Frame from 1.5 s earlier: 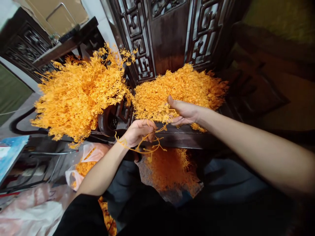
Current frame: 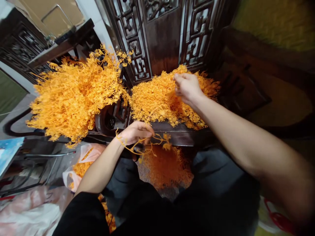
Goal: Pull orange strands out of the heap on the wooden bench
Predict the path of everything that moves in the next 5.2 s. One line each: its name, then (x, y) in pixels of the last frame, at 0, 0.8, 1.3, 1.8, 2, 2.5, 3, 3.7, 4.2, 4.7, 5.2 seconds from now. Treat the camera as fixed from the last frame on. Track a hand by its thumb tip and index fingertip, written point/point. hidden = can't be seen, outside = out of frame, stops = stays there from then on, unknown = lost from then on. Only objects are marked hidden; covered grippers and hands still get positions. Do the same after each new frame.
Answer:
branching orange stem: (145, 143) (144, 142) (141, 145) (142, 148) (133, 137) (142, 132) (164, 128) (154, 132) (156, 128) (154, 128) (146, 128)
left hand: (151, 132)/(151, 132) (152, 135)/(153, 136) (145, 135)/(149, 137) (148, 143)/(150, 143) (140, 122)/(145, 116) (141, 118)/(139, 115) (168, 123)/(157, 126) (155, 118)/(143, 122) (159, 111)/(154, 113) (161, 115)/(148, 110) (152, 121)/(144, 115)
right hand: (168, 74)/(165, 86) (144, 110)/(149, 113) (155, 94)/(152, 96) unknown

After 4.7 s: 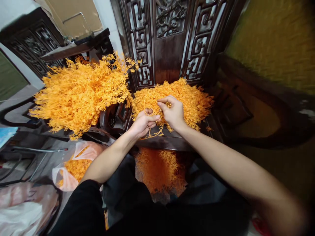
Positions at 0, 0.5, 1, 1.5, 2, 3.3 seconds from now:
branching orange stem: (155, 128) (148, 127) (146, 123) (145, 123) (146, 131) (143, 127)
small orange sprig: hidden hidden hidden (159, 119) (168, 113) hidden
left hand: (163, 117)/(151, 112) (155, 121)/(147, 116) (151, 117)/(146, 115) (152, 118)/(147, 117) (155, 123)/(148, 127) (151, 114)/(143, 119)
right hand: (159, 102)/(157, 102) (157, 110)/(158, 114) (152, 116)/(157, 119) (155, 117)/(158, 118) (167, 93)/(169, 103) (154, 116)/(154, 116)

